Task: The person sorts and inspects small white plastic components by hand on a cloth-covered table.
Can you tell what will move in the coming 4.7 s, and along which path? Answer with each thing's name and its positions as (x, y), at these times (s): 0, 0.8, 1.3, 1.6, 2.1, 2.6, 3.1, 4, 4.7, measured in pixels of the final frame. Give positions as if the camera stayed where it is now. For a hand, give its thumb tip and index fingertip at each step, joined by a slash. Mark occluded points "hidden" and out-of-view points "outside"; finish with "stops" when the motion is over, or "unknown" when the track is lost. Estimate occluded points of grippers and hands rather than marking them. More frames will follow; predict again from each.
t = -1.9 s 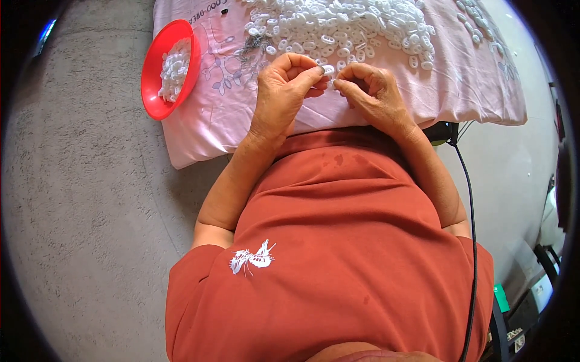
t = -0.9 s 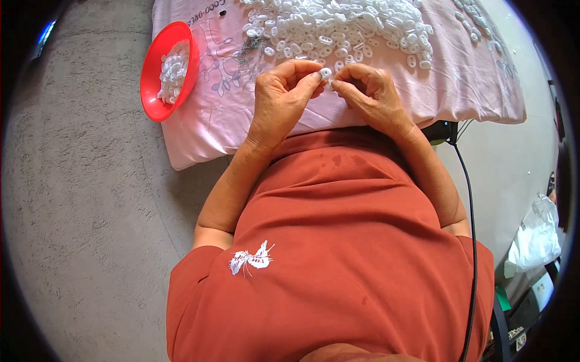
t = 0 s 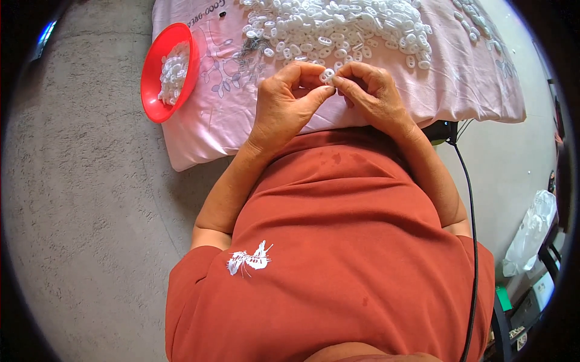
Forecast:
white oval plastic shell: (327, 76) (330, 77) (333, 77) (336, 73) (316, 62) hidden hidden hidden hidden
left hand: (326, 88)/(324, 74) (333, 88)/(329, 76) (332, 85)/(333, 75) (334, 79)/(335, 73) (309, 68)/(307, 59) (168, 69)/(160, 64) (303, 77)/(304, 71) (329, 95)/(333, 97) (324, 93)/(331, 90)
right hand: (335, 81)/(333, 83) (340, 80)/(331, 71) (344, 79)/(336, 71) (346, 76)/(339, 67) (347, 75)/(340, 63) (354, 68)/(346, 60) (366, 62)/(362, 53) (342, 90)/(338, 82) (339, 92)/(335, 85)

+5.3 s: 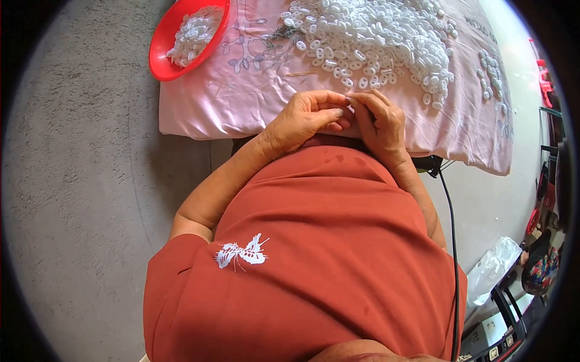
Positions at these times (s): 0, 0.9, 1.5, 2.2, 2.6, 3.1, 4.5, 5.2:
small white plastic insert: (350, 101) (338, 77) (330, 83) (328, 84) (328, 87) (330, 87) (332, 91) (330, 93)
left hand: (340, 111)/(350, 103) (301, 77)/(302, 73) (319, 80)/(322, 73) (318, 80)/(322, 74) (324, 81)/(328, 77) (324, 83)/(333, 74) (324, 90)/(325, 81) (324, 97)/(321, 95)
right hand: (355, 104)/(353, 96) (342, 82)/(337, 84) (335, 82)/(331, 88) (333, 84)/(331, 91) (332, 85)/(330, 91) (333, 88)/(330, 92) (337, 89)/(331, 94) (335, 97)/(327, 96)

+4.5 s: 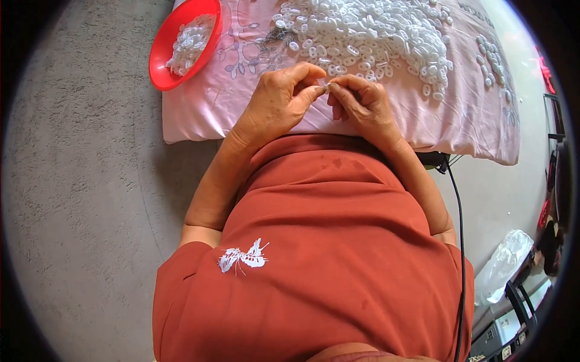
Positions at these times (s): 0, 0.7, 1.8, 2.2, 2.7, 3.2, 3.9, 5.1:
small white plastic insert: (327, 89) (326, 91) (350, 98) (355, 96) (345, 86) (336, 87) stops
small white slotted plastic piece: hidden hidden hidden hidden (317, 75) (314, 84) (313, 87) hidden
left hand: (319, 88)/(320, 79) (320, 95)/(317, 94) (390, 61)/(391, 58) (395, 64)/(397, 62) (314, 73)/(318, 70) (309, 85)/(313, 77) (305, 87)/(308, 78) (315, 85)/(315, 77)
right hand: (332, 87)/(328, 93) (331, 95)/(323, 95) (355, 100)/(347, 100) (361, 98)/(352, 98) (351, 89)/(344, 88) (342, 90)/(336, 89) stops

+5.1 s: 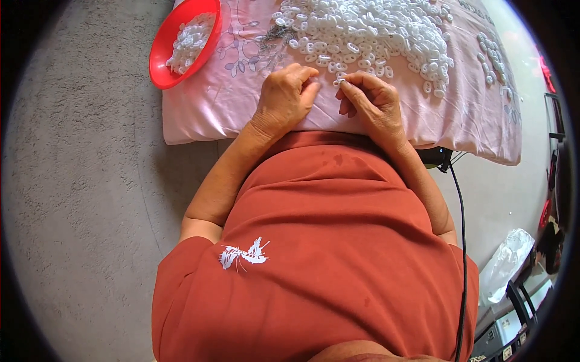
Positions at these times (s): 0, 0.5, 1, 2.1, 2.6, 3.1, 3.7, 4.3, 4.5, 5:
white oval plastic shell: hidden hidden (326, 60) (328, 72) (330, 74) (331, 75) (333, 79) stops
left hand: (314, 83)/(314, 75) (318, 53)/(317, 50) (322, 60)/(319, 54) (321, 75)/(328, 66) unknown

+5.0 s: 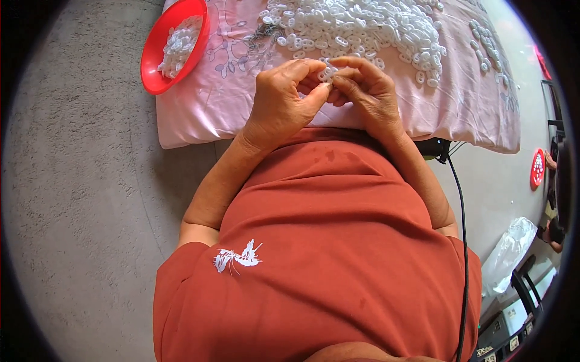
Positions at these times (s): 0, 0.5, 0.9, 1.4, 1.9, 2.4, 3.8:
white oval plastic shell: (326, 74) (328, 76) (333, 78) (228, 26) hidden hidden hidden
left hand: (323, 84)/(324, 66) (325, 85)/(329, 72) (329, 83)/(332, 75) (230, 29)/(226, 25) (270, 41)/(273, 36) (307, 65)/(306, 61) (304, 67)/(307, 60)
right hand: (338, 78)/(328, 71) (340, 81)/(333, 70) (343, 80)/(341, 72) (354, 67)/(345, 63) (365, 64)/(356, 55) (362, 64)/(355, 55) (334, 78)/(330, 66)

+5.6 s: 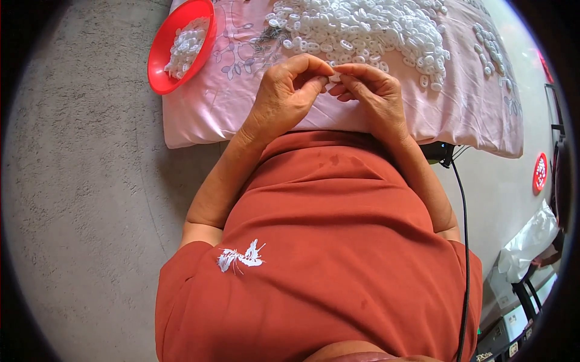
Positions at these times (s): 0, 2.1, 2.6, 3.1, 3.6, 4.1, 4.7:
left hand: (323, 79)/(328, 74) (315, 85)/(315, 81) (315, 80)/(319, 73) (315, 80)/(321, 76) (319, 78)/(325, 75) (326, 81)/(328, 77) (317, 85)/(317, 79)
right hand: (344, 79)/(335, 70) (330, 88)/(332, 82) (332, 87)/(335, 85) (331, 90)/(334, 86) (333, 88)/(334, 86) (338, 82)/(336, 81) (338, 80)/(336, 78)

